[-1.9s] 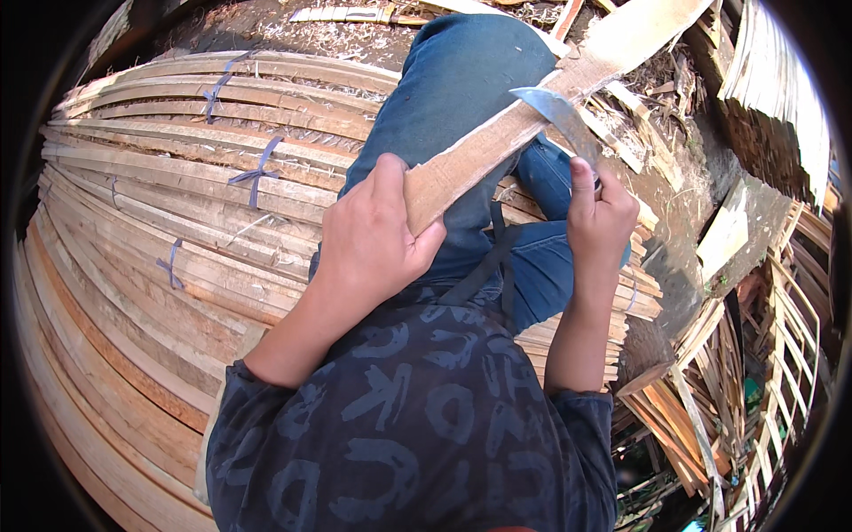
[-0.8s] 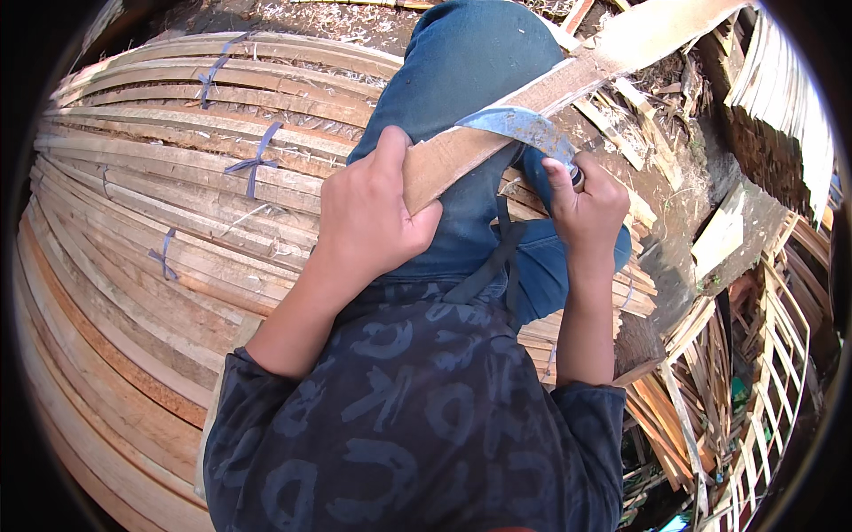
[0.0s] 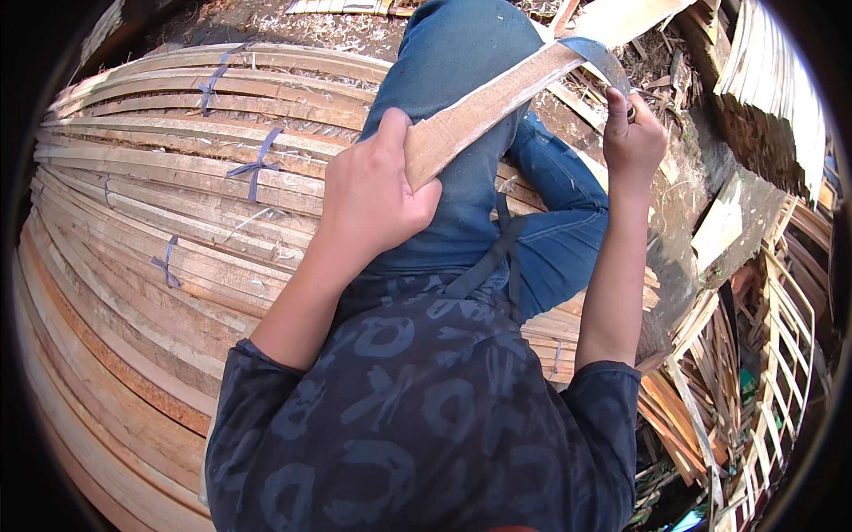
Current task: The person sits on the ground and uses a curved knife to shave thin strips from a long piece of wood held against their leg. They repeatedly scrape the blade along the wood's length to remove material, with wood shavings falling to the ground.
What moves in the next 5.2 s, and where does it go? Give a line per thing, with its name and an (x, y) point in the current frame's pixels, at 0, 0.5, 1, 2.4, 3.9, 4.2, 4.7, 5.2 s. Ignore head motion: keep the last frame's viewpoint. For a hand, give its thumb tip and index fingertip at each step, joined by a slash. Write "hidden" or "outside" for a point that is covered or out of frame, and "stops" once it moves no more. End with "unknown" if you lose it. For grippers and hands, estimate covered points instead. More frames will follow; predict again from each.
long wooden slat: (549, 64) (543, 59) (538, 66) (502, 73) (495, 66) (502, 74) (503, 82) (509, 77)
curved knife: (611, 70) (603, 59) (542, 100) (554, 89) (497, 104) (507, 108) (507, 117) (540, 105)
left hand: (424, 183)/(401, 147) (424, 178)/(399, 147) (413, 179)/(392, 151) (394, 169)/(381, 140) (391, 153)/(378, 125) (410, 158)/(389, 124) (449, 153)/(394, 127) (454, 154)/(395, 135)
right hand: (600, 90)/(615, 120) (586, 86)/(605, 116) (548, 103)/(576, 126) (544, 139)/(555, 159) (502, 141)/(523, 163) (513, 136)/(539, 164) (512, 142)/(552, 168) (543, 125)/(583, 147)

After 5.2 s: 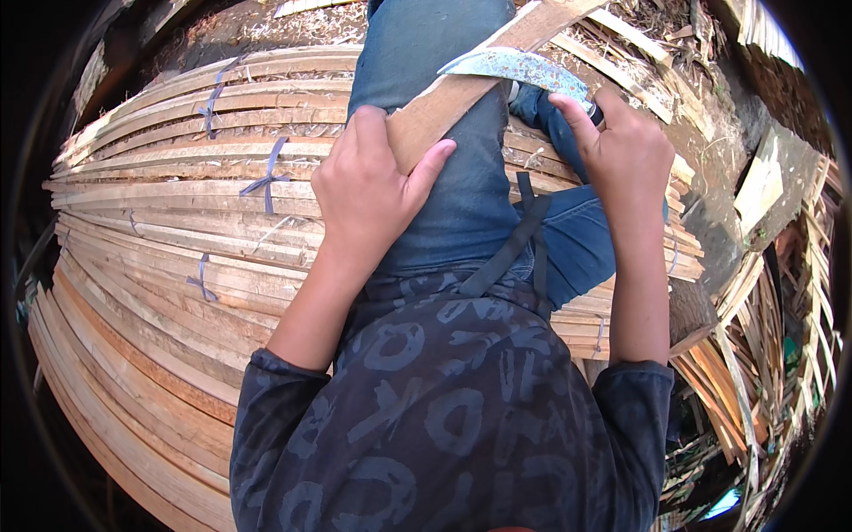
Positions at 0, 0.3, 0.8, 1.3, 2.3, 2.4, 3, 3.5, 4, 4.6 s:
long wooden slat: (501, 48) (505, 50) (505, 43) (498, 48) (505, 51) (510, 49) (517, 41) (514, 44) (504, 53) (499, 56)
curved knife: (546, 74) (600, 44) (739, 74) (549, 111) (626, 39) (632, 40) (764, 87) (622, 74) (506, 105) (498, 114)
left hand: (453, 146)/(384, 135) (455, 145)/(387, 134) (448, 142)/(382, 132) (440, 138)/(381, 128) (455, 141)/(387, 130) (456, 141)/(388, 131) (448, 142)/(384, 132) (451, 138)/(387, 131) (455, 152)/(391, 130) (437, 157)/(393, 122)
right hand: (551, 99)/(604, 118) (593, 72)/(631, 99) (726, 88)/(720, 127) (547, 135)/(562, 169) (612, 64)/(654, 97) (624, 61)/(662, 90) (748, 102)/(741, 138) (605, 133)/(621, 119) (531, 164)/(548, 138) (522, 165)/(541, 143)

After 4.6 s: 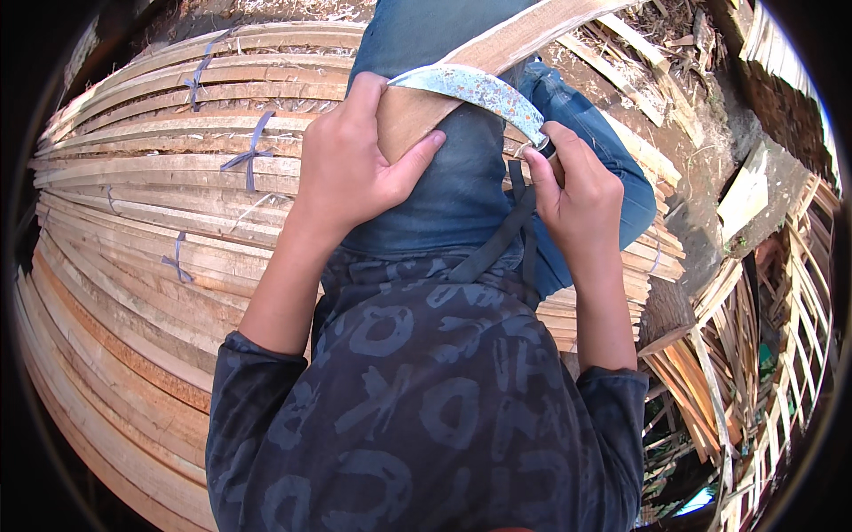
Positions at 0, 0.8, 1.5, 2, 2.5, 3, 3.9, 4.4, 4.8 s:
long wooden slat: (513, 40) (510, 43) (518, 46) (500, 44) (501, 36) (481, 35) (442, 54) (459, 57) (455, 50)
curved knife: (503, 98) (747, 132) (628, 69) (669, 118) (749, 120) (627, 106) (534, 74) (575, 77) (703, 120)
left hand: (436, 136)/(393, 96) (435, 137)/(389, 99) (447, 135)/(401, 98) (441, 131)/(387, 100) (423, 130)/(370, 102) (415, 125)/(367, 97) (368, 132)/(375, 90) (383, 133)/(378, 97) (367, 130)/(369, 95)
right hand: (523, 152)/(544, 131) (721, 159)/(716, 163) (642, 119)/(650, 117) (657, 159)/(657, 162) (738, 148)/(736, 153) (608, 150)/(614, 152) (539, 128)/(560, 129) (571, 125)/(596, 127) (681, 151)/(674, 156)

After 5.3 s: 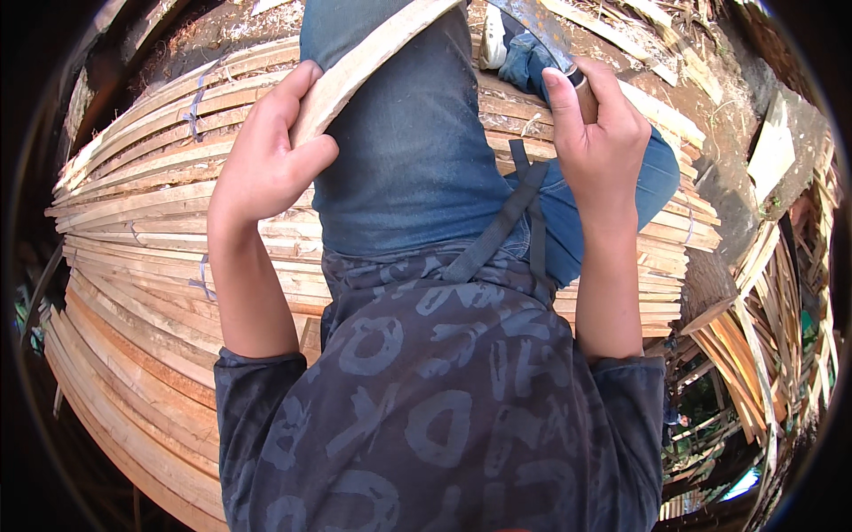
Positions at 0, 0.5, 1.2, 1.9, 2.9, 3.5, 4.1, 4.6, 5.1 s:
long wooden slat: (394, 32) (413, 33) (421, 18) (436, 17) (426, 31) (396, 33) (375, 28) (436, 37) (455, 35)
curved knife: (543, 27) (599, 21) (582, 33) (619, 5) (532, 22) (574, 37) (601, 49) (469, 55) (482, 75)
left hand: (325, 139)/(322, 100) (335, 137)/(331, 101) (323, 142)/(323, 99) (332, 136)/(330, 111) (336, 135)/(346, 97) (319, 138)/(334, 110) (326, 109)/(326, 118) (414, 135)/(402, 144) (433, 137)/(418, 144)
right hand: (542, 77)/(568, 73) (596, 62)/(618, 62) (587, 90)/(601, 87) (611, 36)/(633, 39) (549, 66)/(574, 64) (552, 95)/(574, 93) (581, 117)/(595, 108) (493, 127)/(513, 113) (517, 128)/(550, 135)

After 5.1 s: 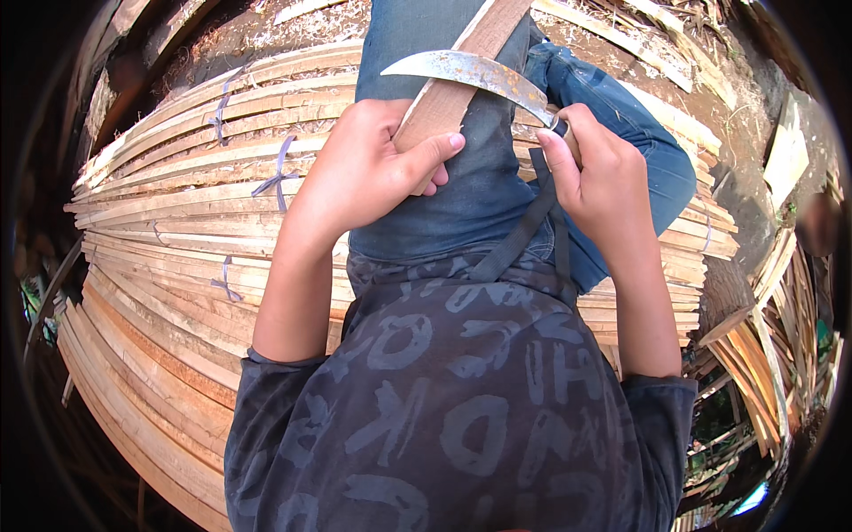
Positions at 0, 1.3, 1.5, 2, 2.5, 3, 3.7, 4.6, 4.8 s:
long wooden slat: (479, 44) (484, 58) (490, 54) (488, 52) (477, 62) (479, 60) (475, 59) (478, 49) (486, 44)
curved knife: (506, 82) (553, 46) (515, 79) (754, 57) (521, 48) (704, 38) (518, 46) (725, 126) (602, 48)
left hand: (460, 141)/(445, 147) (475, 134)/(458, 144) (476, 136)/(463, 146) (465, 146)/(453, 158) (463, 138)/(453, 149) (458, 142)/(451, 150) stops
right hand: (539, 133)/(571, 140) (572, 98)/(601, 108) (541, 125)/(575, 130) (737, 96)/(735, 109) (545, 108)/(569, 108) (693, 66)/(690, 77) (536, 93)/(578, 100) (714, 159)/(708, 164) (609, 106)/(621, 96)

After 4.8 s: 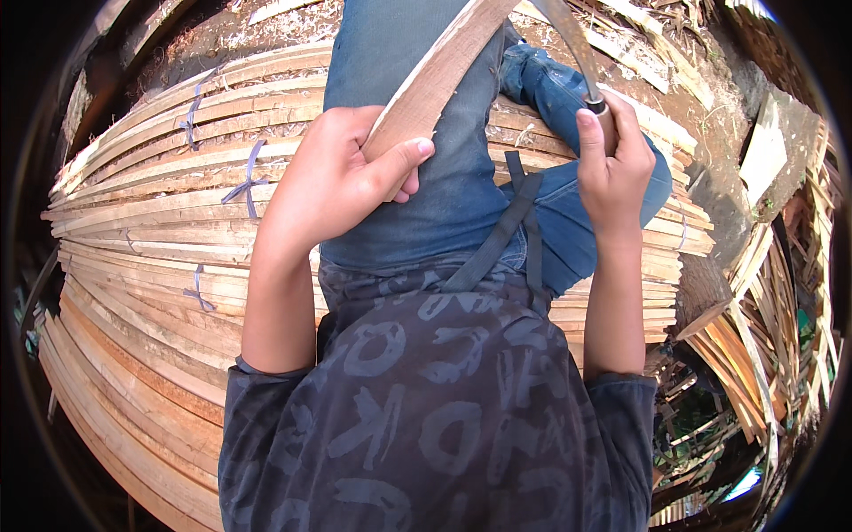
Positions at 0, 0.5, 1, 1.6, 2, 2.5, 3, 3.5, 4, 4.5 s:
long wooden slat: (459, 47) (460, 43) (458, 46) (460, 39) (466, 37) (462, 37) (465, 44) (435, 56) (436, 47) (431, 45)
curved knife: (580, 51) (617, 8) (519, 36) (538, 11) (551, 13) (547, 7) (581, 12) (487, 43) (527, 30) (502, 20)
left hand: (430, 146)/(417, 154) (426, 147)/(413, 158) (419, 149)/(400, 159) (428, 136)/(404, 147) (436, 135)/(407, 146) (436, 128)/(411, 140) (435, 135)/(412, 144) (416, 140)/(394, 157) (401, 154)/(380, 167) (411, 126)/(389, 137)
right hand: (586, 109)/(598, 99) (616, 44)/(630, 39) (554, 89)/(576, 86) (556, 47)/(580, 41) (558, 59)/(588, 60) (547, 48)/(576, 52) (580, 51)/(597, 56) (500, 97)/(526, 77) (538, 83)/(557, 51) (523, 68)/(539, 37)

